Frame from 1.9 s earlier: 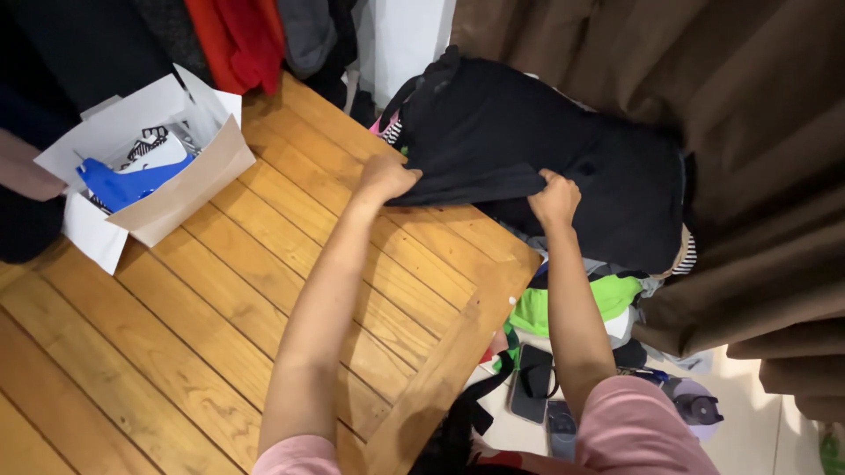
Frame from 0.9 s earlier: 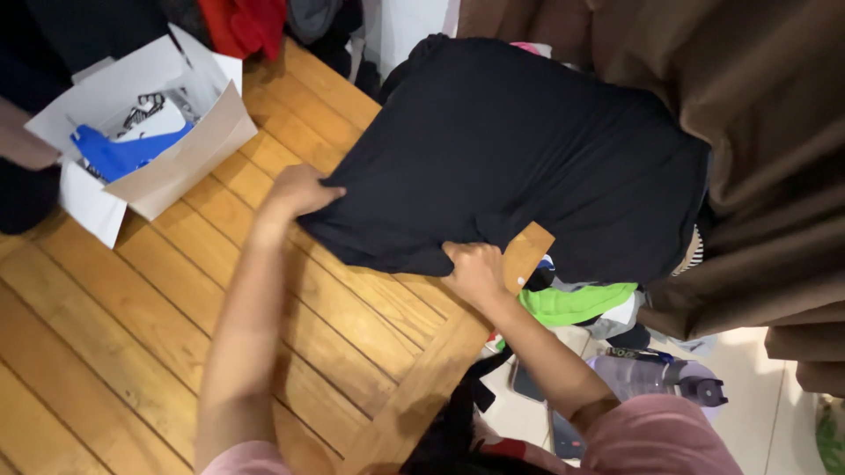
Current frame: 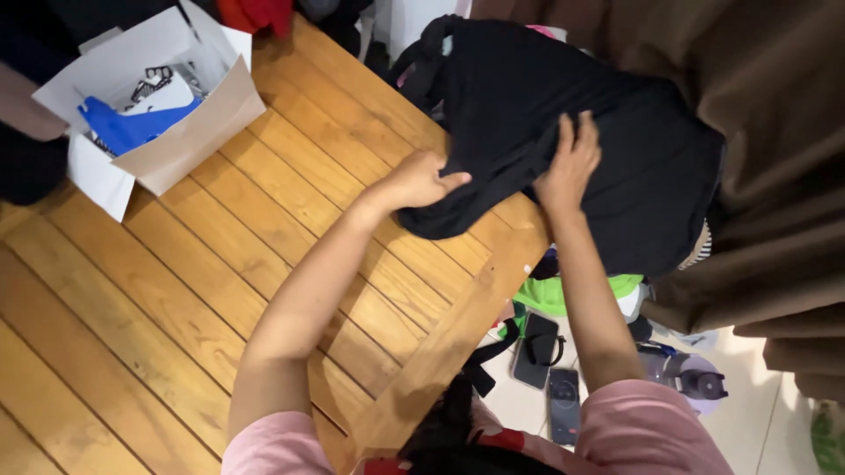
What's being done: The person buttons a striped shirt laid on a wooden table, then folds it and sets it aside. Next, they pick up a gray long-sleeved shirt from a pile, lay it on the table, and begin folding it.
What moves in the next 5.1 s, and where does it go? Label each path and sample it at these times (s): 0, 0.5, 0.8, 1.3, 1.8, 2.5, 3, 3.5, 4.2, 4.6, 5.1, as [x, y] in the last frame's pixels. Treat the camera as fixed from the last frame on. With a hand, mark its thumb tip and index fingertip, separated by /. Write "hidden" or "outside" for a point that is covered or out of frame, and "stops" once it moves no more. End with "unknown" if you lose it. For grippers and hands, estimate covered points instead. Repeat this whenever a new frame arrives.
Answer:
black garment: [515, 119] [505, 74] [523, 68] [511, 74] [541, 50] stops
black garment: hidden [580, 167] [580, 167] [580, 167] [580, 167] [580, 167] [624, 125] [643, 130] [622, 106] [585, 138] [535, 175]
left hand: [471, 178]/[447, 184] [386, 72]/[377, 61] [364, 75]/[371, 67] [381, 117]/[382, 99] [487, 155]/[484, 155] [461, 137]/[464, 123] [484, 125]/[474, 142] [539, 110]/[512, 127] [545, 127]/[517, 126] [492, 78]/[487, 77] [405, 81]/[403, 91]
right hand: [534, 159]/[564, 116] [620, 74]/[630, 48] [654, 25]/[635, 19] [544, 121]/[574, 112] [530, 128]/[541, 123] [496, 144]/[516, 121] [526, 118]/[528, 117] [550, 120]/[542, 123] [599, 131]/[592, 104] [613, 149]/[614, 132] [545, 198]/[545, 181]

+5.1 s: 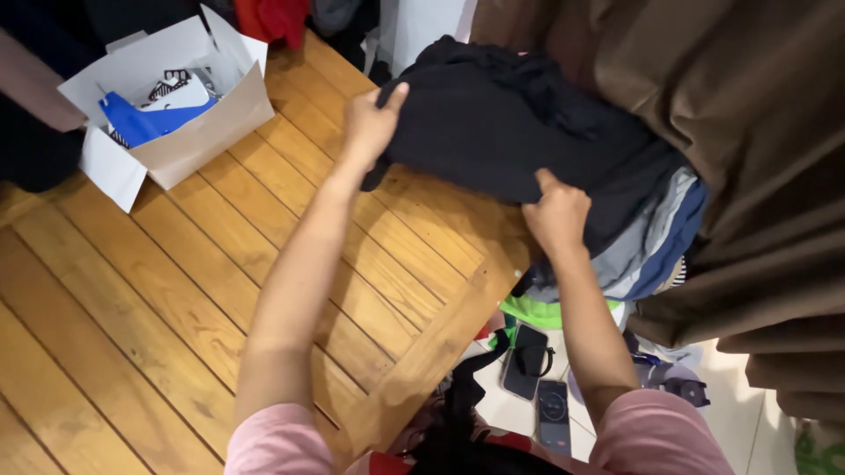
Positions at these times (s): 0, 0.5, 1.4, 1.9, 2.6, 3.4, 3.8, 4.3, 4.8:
black garment: [522, 145] [516, 107] [546, 65] [541, 85] [529, 92] stops
gray long-sleeved shirt: [631, 244] [631, 244] [631, 244] [631, 244] [567, 182] [572, 150] [548, 184] [486, 165] [460, 170]
left hand: [405, 85]/[402, 96] [412, 46]/[411, 64] [418, 35]/[422, 32] [469, 140]/[457, 134] [494, 144]/[489, 147] [495, 56]/[490, 77] [471, 155]/[453, 149] [417, 125]/[401, 128] [389, 120]/[379, 127]
right hand: [534, 202]/[535, 186] [590, 144]/[583, 118] [660, 62]/[676, 48] [560, 128]/[604, 94] [636, 202]/[649, 208] [733, 145]/[718, 142] [627, 169]/[630, 188] [541, 166]/[563, 174] [453, 223]/[452, 211]

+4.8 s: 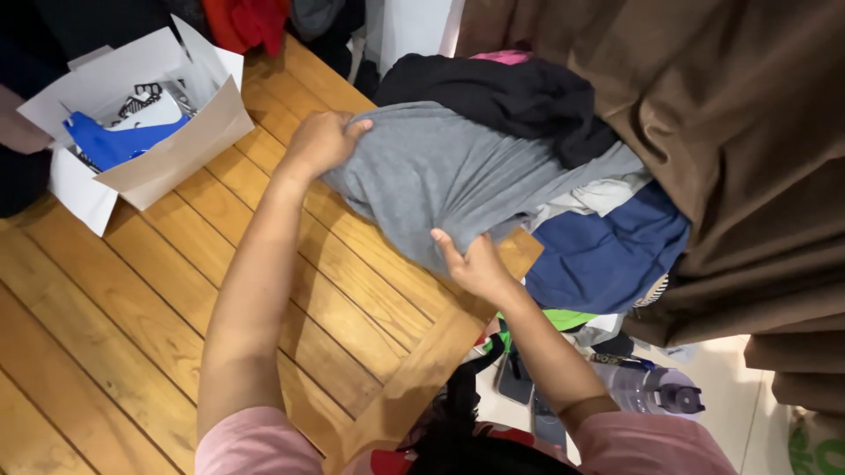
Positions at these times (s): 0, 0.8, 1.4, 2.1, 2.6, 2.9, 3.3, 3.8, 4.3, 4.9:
gray long-sleeved shirt: [442, 178] [400, 181] [345, 233] [250, 310] [296, 293] [299, 276] [295, 279] [257, 308] [185, 331] [141, 375]
left hand: [370, 124]/[361, 131] [259, 104]/[274, 116] [179, 237]/[145, 270] [106, 295]/[76, 266] [351, 172]/[342, 149] [358, 150]/[349, 139] [291, 129]/[275, 125] [36, 210]/[9, 203] outside outside
right hand: [438, 230]/[437, 217] [418, 252]/[434, 233] [373, 266]/[383, 281] [362, 266]/[362, 261] [430, 205]/[444, 199] [472, 181]/[469, 187] [434, 215]/[455, 200] [445, 226]/[445, 215] [301, 183]/[297, 171] [211, 214]/[230, 201]

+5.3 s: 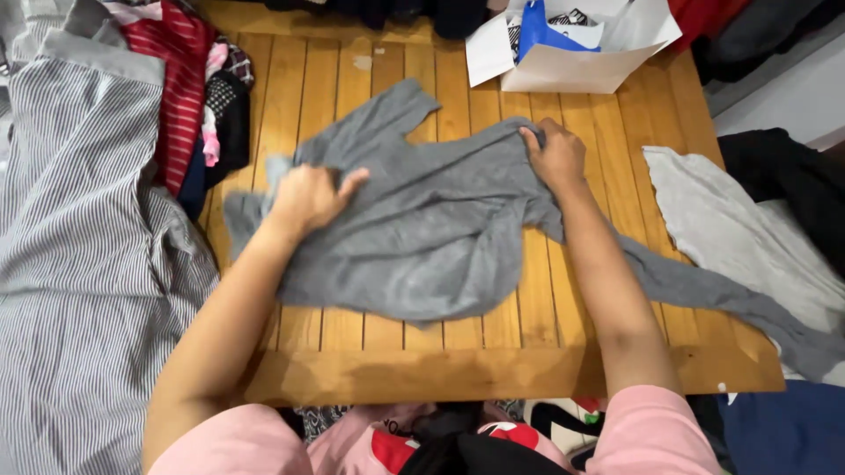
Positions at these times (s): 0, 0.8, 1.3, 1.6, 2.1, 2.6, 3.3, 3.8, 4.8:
gray long-sleeved shirt: [409, 218] [436, 263] [428, 253] [428, 283] [425, 220] [436, 228] [431, 239] [426, 237] [400, 189]
left hand: [368, 178]/[331, 194] [409, 214]/[397, 210] [386, 174]/[394, 164] [388, 244]/[399, 252] [326, 72]/[306, 34] [353, 96]/[341, 75] [436, 117]/[435, 130] [476, 106]/[491, 100] [287, 1]/[316, 4]
right hand: [522, 130]/[537, 131] [528, 136]/[534, 135] [541, 132]/[540, 126] [526, 136]/[523, 132] [526, 89]/[531, 93] [524, 107]/[534, 106] [463, 134]/[456, 128] [456, 124]/[444, 98] [468, 44]/[465, 35]

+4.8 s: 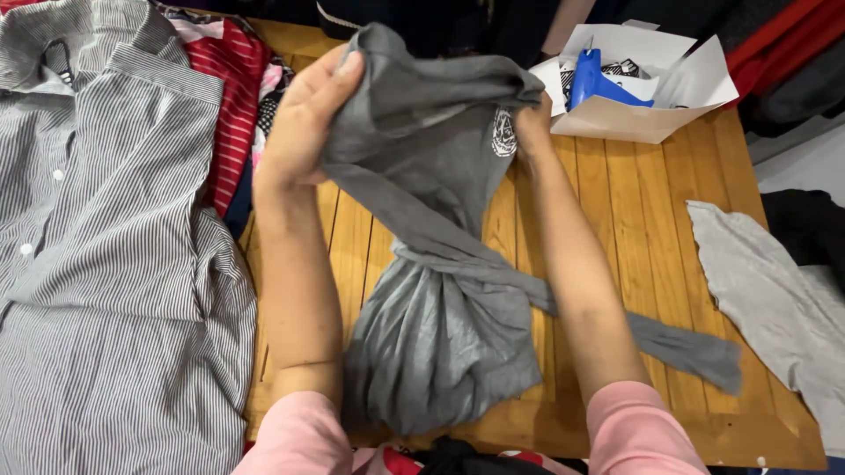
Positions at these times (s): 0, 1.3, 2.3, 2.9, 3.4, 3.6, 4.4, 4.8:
gray long-sleeved shirt: [436, 231] [487, 231] [470, 227] [460, 259] [455, 241] [455, 234] [458, 238] [458, 223]
left hand: [361, 58]/[386, 60] [298, 98]/[308, 101] [430, 149]/[407, 117] [420, 194]/[397, 192] [417, 162]/[402, 131] [413, 140]/[400, 109] [372, 191]/[365, 184] [438, 165]/[421, 147]
right hand: [511, 88]/[509, 79] [800, 192]/[807, 191] [510, 174]/[530, 148] [519, 198]/[533, 210] [504, 166]/[531, 144] [505, 153]/[533, 127] [547, 213]/[547, 203] [505, 172]/[522, 145]

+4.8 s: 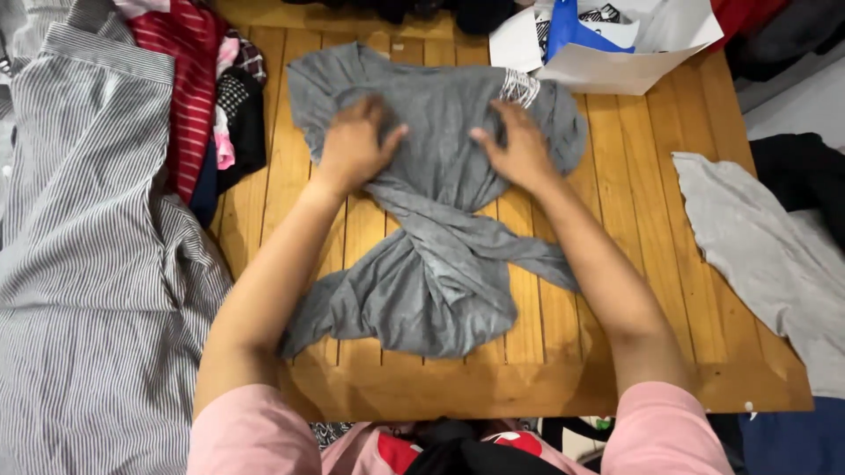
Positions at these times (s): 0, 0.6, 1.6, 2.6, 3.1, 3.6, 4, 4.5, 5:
gray long-sleeved shirt: [429, 191] [438, 161] [430, 141] [437, 131] [428, 195] [434, 202] [440, 248] stops
left hand: [403, 132]/[384, 115] [441, 206]/[440, 172] [440, 190]/[428, 130] [373, 47]/[370, 66] [358, 132]/[362, 166] [380, 192]/[370, 180] [388, 160]/[374, 159] [397, 172]/[380, 124] [430, 157]/[420, 119]
right hand: [473, 135]/[490, 105] [483, 167]/[476, 155] [477, 171]/[470, 153] [517, 122]/[523, 115] [533, 154]/[527, 157] [489, 198]/[490, 189] [529, 155]/[515, 145] [538, 206]/[540, 145] [585, 194]/[598, 198]

